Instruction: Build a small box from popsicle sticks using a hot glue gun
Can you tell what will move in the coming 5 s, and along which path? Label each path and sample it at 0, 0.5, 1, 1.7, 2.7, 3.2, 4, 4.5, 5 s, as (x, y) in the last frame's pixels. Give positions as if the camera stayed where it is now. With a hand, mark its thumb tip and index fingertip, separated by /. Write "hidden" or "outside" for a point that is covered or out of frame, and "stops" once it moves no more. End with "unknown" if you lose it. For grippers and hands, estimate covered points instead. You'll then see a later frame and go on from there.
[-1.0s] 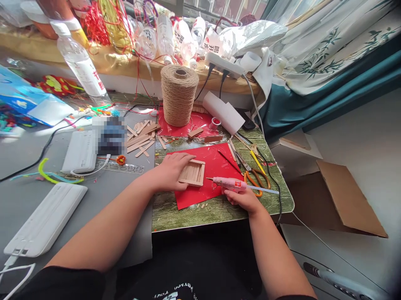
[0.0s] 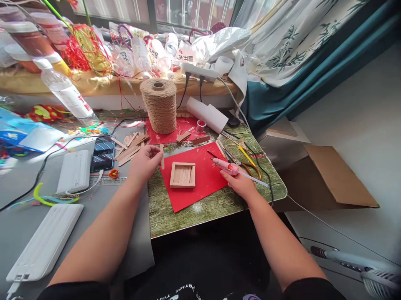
wooden popsicle stick: (162, 157) (184, 176) (188, 185) (192, 174) stops
left hand: (164, 154)/(162, 153) (186, 172)/(176, 172) (190, 178)/(182, 177) (178, 167)/(180, 162) stops

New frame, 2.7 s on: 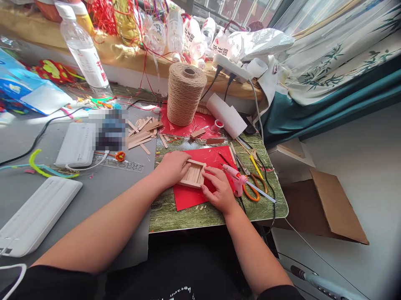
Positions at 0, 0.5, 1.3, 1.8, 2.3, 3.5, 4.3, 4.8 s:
popsicle stick box: (193, 174) (193, 174) (193, 174) (193, 174) (194, 174) (209, 165) (216, 177) (209, 171)
left hand: (190, 164)/(192, 160) (190, 164)/(192, 160) (190, 164)/(192, 160) (190, 164)/(192, 161) (190, 164)/(192, 160) (199, 168)/(199, 156) (201, 183)/(209, 168) (201, 175)/(203, 163)
right hand: (203, 187)/(201, 173) (202, 183)/(203, 165) (204, 184)/(202, 168) (203, 184)/(202, 167) (204, 184)/(204, 166) (218, 177)/(221, 162) (226, 192)/(227, 173) (223, 183)/(223, 167)

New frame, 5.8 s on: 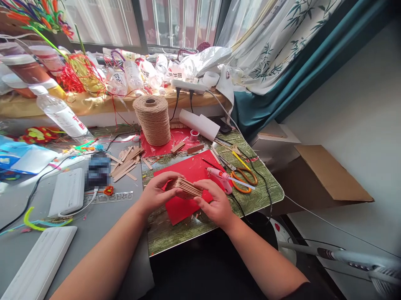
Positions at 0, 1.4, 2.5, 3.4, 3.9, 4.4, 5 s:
popsicle stick box: (186, 188) (189, 178) (183, 174) (187, 180) (188, 190) stops
left hand: (181, 189)/(183, 178) (181, 186)/(186, 177) (182, 184)/(174, 158) (189, 199)/(187, 165) (190, 203)/(193, 172) (190, 201)/(194, 175) (190, 201)/(191, 173)
right hand: (196, 198)/(195, 184) (201, 184)/(200, 169) (194, 172)/(189, 171) (196, 181)/(181, 176) (190, 195)/(180, 178) (189, 198)/(181, 179) (193, 192)/(191, 167)

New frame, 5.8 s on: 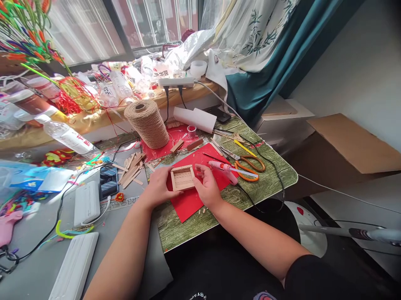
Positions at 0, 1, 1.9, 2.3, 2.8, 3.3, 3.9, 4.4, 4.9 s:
pink hot glue gun: (224, 169) (224, 169) (224, 169) (224, 169) (224, 169) (224, 169) (220, 167) (191, 171) (190, 171)
wooden popsicle stick: hidden hidden (178, 189) (163, 179) (167, 185) (164, 184) (167, 187) stops
wooden popsicle stick: hidden hidden (179, 199) (201, 188) (198, 187) stops
left hand: (181, 192)/(175, 168) (136, 173)/(135, 172) (181, 189)/(182, 186) (165, 172)/(165, 164) (171, 175)/(170, 172) (167, 174)/(168, 171) (170, 176)/(170, 174) stops
right hand: (194, 177)/(196, 165) (193, 179)/(195, 170) (182, 187)/(184, 183) (195, 180)/(193, 176) (196, 188)/(191, 182) (226, 199)/(224, 194) (213, 175)/(213, 169) (181, 180)/(187, 181) (180, 180)/(190, 184)

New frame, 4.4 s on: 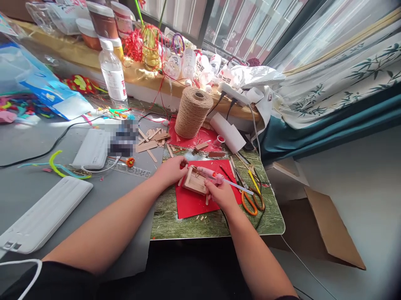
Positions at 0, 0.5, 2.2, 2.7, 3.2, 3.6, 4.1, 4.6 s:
pink hot glue gun: (212, 176) (209, 175) (214, 186) (207, 196) (207, 196) (207, 197) (211, 198) (214, 198)
right hand: (203, 179)/(204, 183) (201, 178)/(206, 187) (204, 191)/(203, 187) (198, 200)/(197, 196) (198, 201)/(198, 202) (198, 202)/(198, 200) unknown

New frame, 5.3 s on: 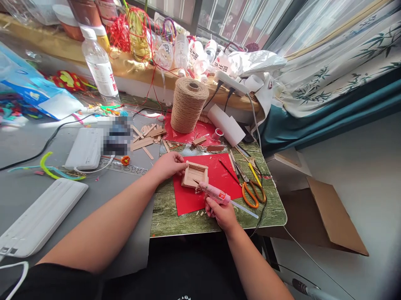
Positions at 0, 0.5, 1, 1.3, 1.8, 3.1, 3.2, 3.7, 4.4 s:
pink hot glue gun: (216, 194) (215, 193) (215, 193) (219, 191) (219, 186) stops
left hand: (190, 165)/(184, 163) (190, 165)/(184, 163) (191, 166)/(187, 162) (191, 165)/(188, 160) (192, 170)/(193, 162) (191, 170)/(190, 163) (191, 169)/(191, 163) (188, 188)/(197, 160) (185, 185)/(196, 162)
right hand: (206, 197)/(203, 191) (206, 197)/(203, 190) (205, 197)/(203, 191) (211, 193)/(209, 184) (211, 188)/(210, 177) stops

